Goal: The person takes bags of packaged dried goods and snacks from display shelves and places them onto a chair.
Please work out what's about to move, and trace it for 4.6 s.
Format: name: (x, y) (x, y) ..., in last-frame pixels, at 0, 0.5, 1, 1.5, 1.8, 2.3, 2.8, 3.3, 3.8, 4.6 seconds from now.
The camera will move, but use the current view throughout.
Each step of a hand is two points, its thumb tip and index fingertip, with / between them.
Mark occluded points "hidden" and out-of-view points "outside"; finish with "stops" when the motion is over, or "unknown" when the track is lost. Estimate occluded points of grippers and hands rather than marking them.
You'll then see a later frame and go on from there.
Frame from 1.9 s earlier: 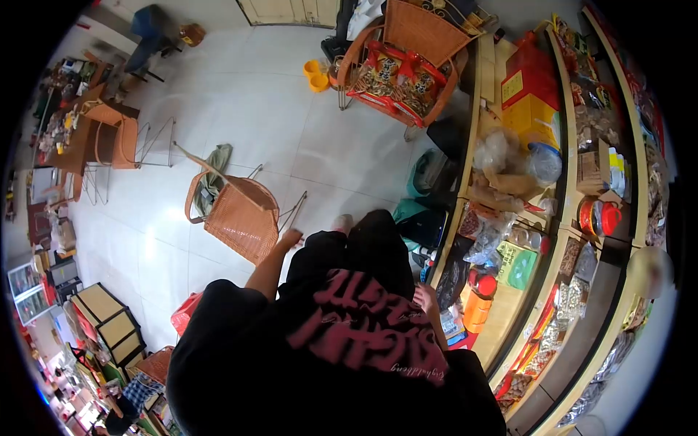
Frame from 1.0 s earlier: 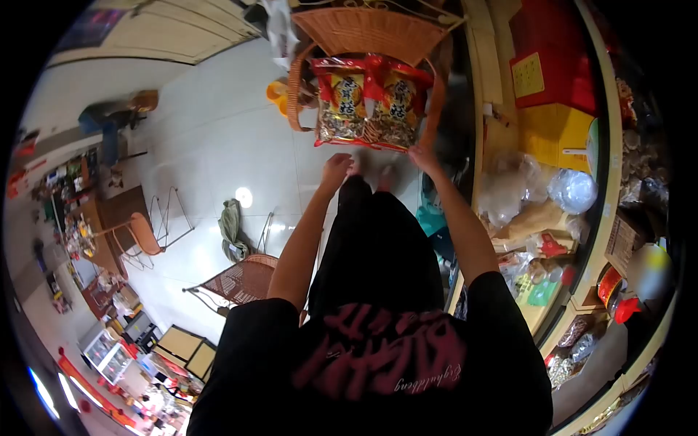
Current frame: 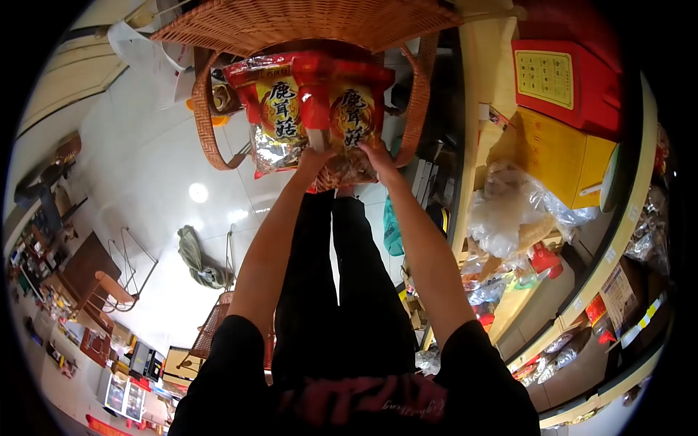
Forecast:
red and yellow bag of dried mushrooms: (350, 122) (335, 208) (394, 252) (405, 329) (401, 359) (427, 400) (472, 434) outside (517, 434) (518, 433)
left hand: (337, 147)/(323, 150) (341, 240)/(337, 234) (391, 287)/(387, 279) (394, 358)/(390, 356) (394, 378)/(390, 375) (421, 408)/(418, 404) outside/(458, 435) outside (519, 432)/(525, 430) (556, 433)/(568, 432)
right hand: (359, 139)/(370, 132) (359, 233)/(361, 215) (398, 297)/(393, 277) (386, 351)/(377, 334) (380, 375)/(379, 361) (402, 414)/(404, 406) outside outside outside outside

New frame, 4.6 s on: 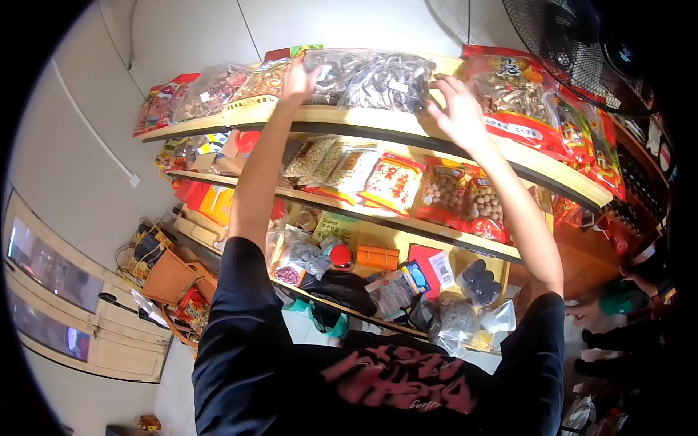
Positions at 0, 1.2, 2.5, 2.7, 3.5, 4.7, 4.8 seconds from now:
clear bag of grey dried goods: (329, 74) (301, 72) (286, 80) stops
clear bag of dark dried strips: (388, 84) (380, 82) (338, 76) stops
left hand: (323, 63)/(305, 55) (282, 80)/(275, 67) (317, 192)/(316, 178) (292, 299)/(295, 295) (290, 392)/(291, 391) (241, 367)/(245, 368) (228, 352)/(232, 353)
right hand: (433, 99)/(436, 86) (295, 92)/(308, 72) (358, 85)/(370, 67) (344, 214)/(340, 206) (350, 326)/(354, 324) (278, 307)/(280, 307) (276, 306)/(278, 306)

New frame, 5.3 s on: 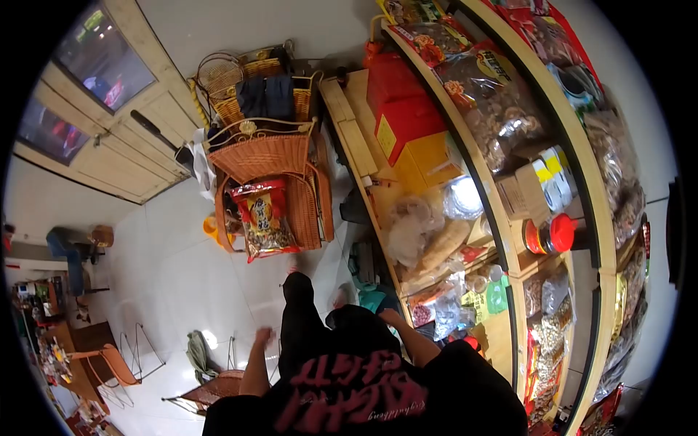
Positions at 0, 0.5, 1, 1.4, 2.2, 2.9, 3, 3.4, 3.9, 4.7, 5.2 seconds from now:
red and yellow bag of dried mushrooms: (263, 218) (263, 218) (265, 217) (264, 215) (276, 230) (373, 326) (381, 347) (401, 404) (453, 434) outside (604, 406)
left hand: (272, 323)/(274, 327) (261, 284)/(262, 285) (251, 228)/(239, 229) (255, 226)/(249, 227) (253, 231)/(259, 232) (352, 307)/(358, 310) (364, 328)/(368, 331) (391, 387)/(387, 392) (441, 424)/(441, 419) (588, 432)/(610, 416) (602, 401)/(606, 401)
right hand: (378, 318)/(380, 317) (314, 256)/(319, 258) (273, 222)/(280, 215) (269, 214)/(276, 211) (290, 230)/(300, 231) (382, 366)/(396, 353) (380, 388)/(401, 375) outside/(405, 434) outside unknown

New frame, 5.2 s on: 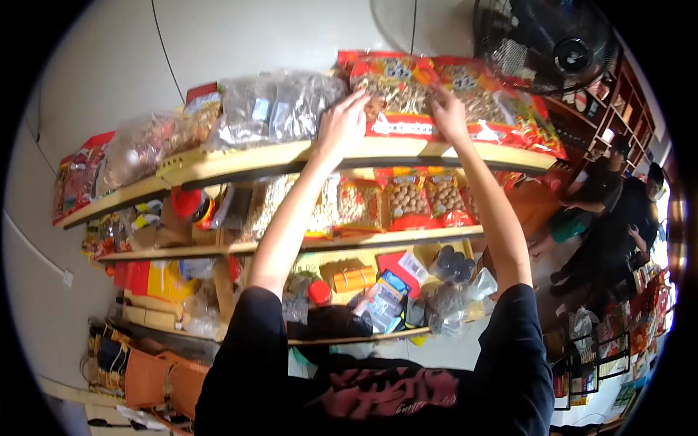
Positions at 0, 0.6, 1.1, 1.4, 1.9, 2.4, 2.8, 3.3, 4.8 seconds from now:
red and yellow bag of dried mushrooms: (393, 94) (404, 119) stops
left hand: (361, 109)/(367, 97) (370, 110)/(376, 101) (365, 230)/(371, 228) (331, 354)/(330, 356) (347, 346)/(345, 347) (325, 367)/(323, 369) (318, 378)/(318, 382) (318, 380)/(318, 385) (344, 227)/(339, 220)
right hand: (434, 96)/(433, 84) (460, 172)/(475, 156) (431, 384)/(432, 383) (431, 387)/(432, 389) (412, 315)/(411, 317) (408, 352)/(410, 352) (401, 350)/(403, 350) (366, 341)/(368, 341) (398, 220)/(394, 218)

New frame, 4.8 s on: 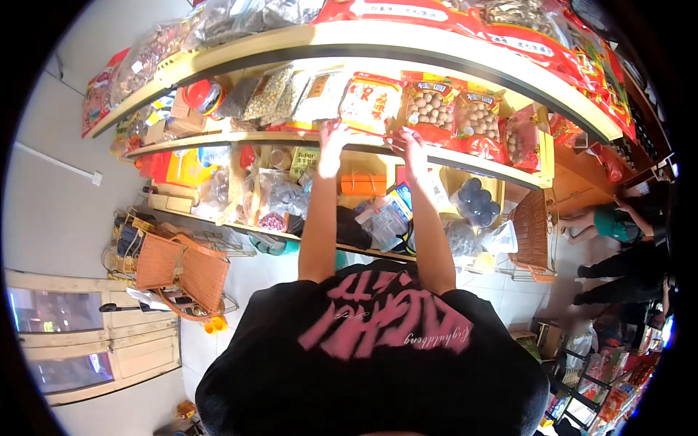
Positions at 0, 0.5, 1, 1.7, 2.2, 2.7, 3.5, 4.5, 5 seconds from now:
small red and pink pouch: (521, 138) (521, 138) (523, 140) (523, 138) (529, 155) (424, 234) (416, 207) stops
left hand: (339, 123)/(338, 115) (400, 148)/(401, 146) (442, 150)/(442, 144) (455, 155)/(456, 152) (438, 163)/(445, 171) (414, 232)/(416, 229) (403, 207)/(402, 208) (360, 247)/(363, 250) (392, 238)/(395, 241)
right hand: (404, 128)/(401, 124) (465, 132)/(468, 129) (511, 157)/(518, 157) (523, 157)/(533, 157) (555, 181)/(554, 178) (453, 232)/(447, 231) (433, 199)/(434, 201) (455, 223)/(454, 219) (497, 129)/(507, 128)

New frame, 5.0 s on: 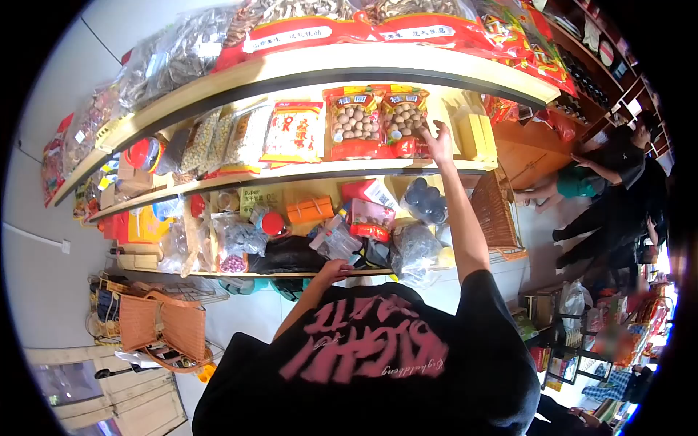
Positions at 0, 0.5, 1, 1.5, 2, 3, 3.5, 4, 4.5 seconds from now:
red and gold bag of dried longans: (406, 120) (406, 122) (408, 120) (407, 118) (415, 120) (282, 284) (233, 358) (230, 435) (212, 412)
left hand: (345, 257)/(349, 259) (396, 172)/(395, 162) (401, 139)/(384, 124) (401, 140)/(384, 123) (389, 148)/(385, 132) (280, 297)/(281, 286) (232, 377)/(230, 360) outside/(230, 435) (207, 421)/(211, 411)
right hand: (424, 126)/(436, 122) (417, 127)/(431, 131) (414, 130)/(432, 132) (414, 130)/(432, 131) (427, 130)/(438, 123) (313, 283)/(298, 263) (250, 364)/(232, 343) outside/(223, 425) (207, 408)/(209, 402)

